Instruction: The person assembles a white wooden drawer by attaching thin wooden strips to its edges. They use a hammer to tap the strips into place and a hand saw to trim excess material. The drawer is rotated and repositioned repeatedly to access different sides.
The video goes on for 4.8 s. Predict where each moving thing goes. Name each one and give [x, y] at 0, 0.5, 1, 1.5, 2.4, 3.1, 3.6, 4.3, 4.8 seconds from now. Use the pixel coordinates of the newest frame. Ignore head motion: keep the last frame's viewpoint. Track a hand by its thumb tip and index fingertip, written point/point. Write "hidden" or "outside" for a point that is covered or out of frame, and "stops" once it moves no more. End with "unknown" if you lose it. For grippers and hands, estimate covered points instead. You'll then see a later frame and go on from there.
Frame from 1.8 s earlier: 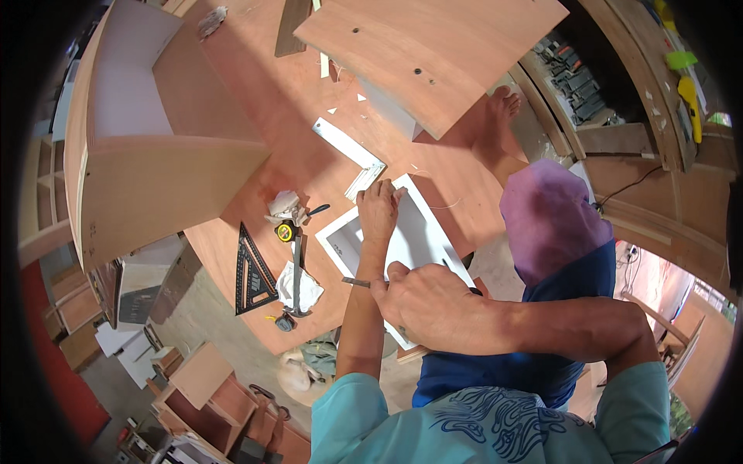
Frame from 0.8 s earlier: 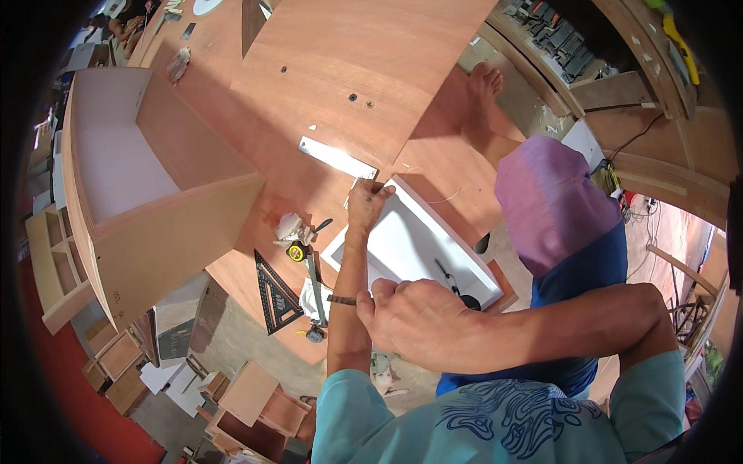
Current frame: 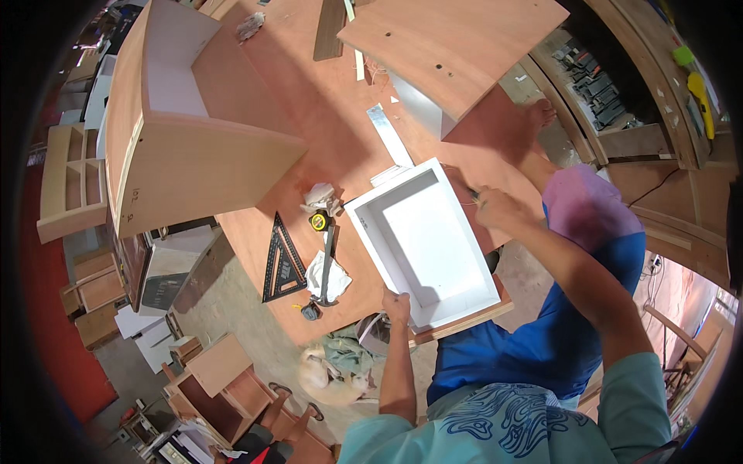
white wooden drawer: [423, 248] [411, 271] [421, 273] [425, 280] [434, 269] [425, 273] stops
black utility knife: [475, 195] [489, 187] [473, 184] stops
steel try square: [394, 144] [394, 144] [394, 144] [387, 146] [397, 197] [340, 233] [331, 216] [338, 202] [352, 200]
left hand: [408, 294]/[389, 283] [376, 307]/[373, 289] [380, 309]/[370, 294] [391, 316]/[381, 309] [399, 213]/[397, 214] [387, 230]/[370, 214] [377, 236]/[368, 222] [372, 243]/[368, 227] [373, 244]/[371, 228]
right hand: [485, 208]/[484, 199] [493, 207]/[497, 195] [464, 178]/[462, 162] [398, 186]/[383, 179] [456, 201]/[435, 175] [409, 236]/[388, 231] [395, 245]/[370, 238] [388, 254]/[368, 243] [405, 242]/[396, 231]

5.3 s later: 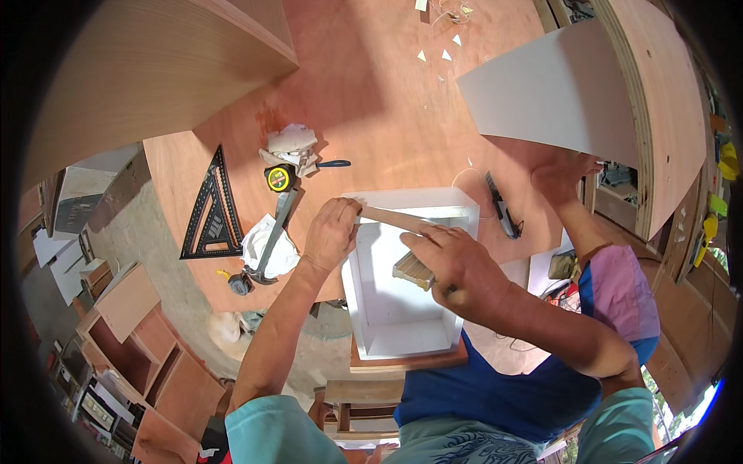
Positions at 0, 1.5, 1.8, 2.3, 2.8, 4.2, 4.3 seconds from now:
white wooden drawer: [401, 284] [401, 284] [401, 284] [401, 284] [401, 284] [404, 273] [396, 270]
steel try square: [406, 223] [433, 211] [444, 222] [448, 213] [462, 214] [532, 250] [507, 250]
left hand: [352, 226]/[360, 205] [367, 222]/[371, 210] [384, 216]/[387, 207] [388, 220]/[392, 208] [401, 214]/[404, 205] [407, 204]/[404, 201] [403, 200]/[398, 197]
right hand: [436, 280]/[411, 243] [465, 244]/[453, 226] [465, 270]/[456, 249] [472, 252]/[473, 232] [484, 259]/[485, 237] [536, 324]/[535, 297] [514, 324]/[512, 296]

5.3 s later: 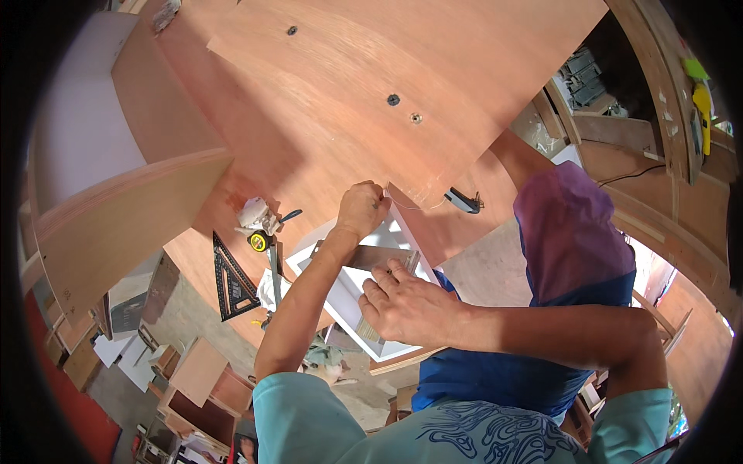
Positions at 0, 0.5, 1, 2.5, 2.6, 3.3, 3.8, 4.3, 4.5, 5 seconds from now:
white wooden drawer: [358, 278] [378, 285] stops
steel try square: [376, 259] [350, 239] [338, 243] [315, 254] [315, 253] [314, 256] [315, 250] [306, 258] stops
left hand: [387, 198]/[382, 198] [295, 328]/[290, 322] [368, 352]/[366, 352] [308, 290]/[301, 269] [311, 290]/[302, 270] [316, 290]/[307, 277] [301, 279]/[294, 272] [300, 290]/[294, 282] [297, 286]/[292, 283] [301, 294]/[294, 283]
right hand: [387, 310]/[381, 293] [392, 281]/[377, 272] [339, 217]/[345, 205] [351, 239]/[343, 233] [352, 240]/[343, 234] [352, 245]/[339, 235] [360, 241]/[347, 233] [345, 249]/[335, 239] [342, 245]/[335, 237] [346, 251]/[334, 242]

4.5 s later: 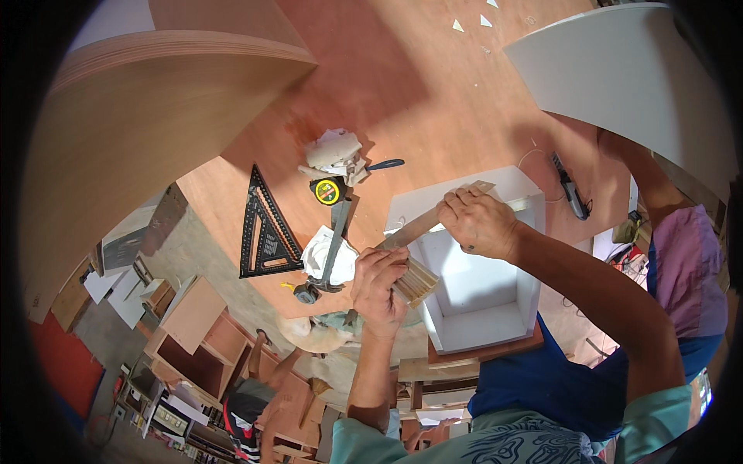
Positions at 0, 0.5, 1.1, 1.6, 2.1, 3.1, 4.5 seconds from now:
white wooden drawer: [474, 271] [474, 271] [474, 271] [474, 271] [474, 271] [482, 252] [467, 239]
steel try square: [416, 229] [411, 233] [401, 221] [346, 273] [369, 389] [412, 354] [356, 259]
left hand: [403, 272]/[401, 268] [407, 284]/[410, 271] [366, 249]/[358, 241] [309, 311]/[296, 296] [346, 410]/[351, 410] [390, 363]/[375, 364] [350, 296]/[342, 293]
right hand: [455, 221]/[450, 209] [455, 229]/[443, 214] [438, 219]/[437, 209] [425, 231]/[406, 194] [384, 229]/[360, 206] [513, 252]/[517, 224] [594, 305]/[596, 289]

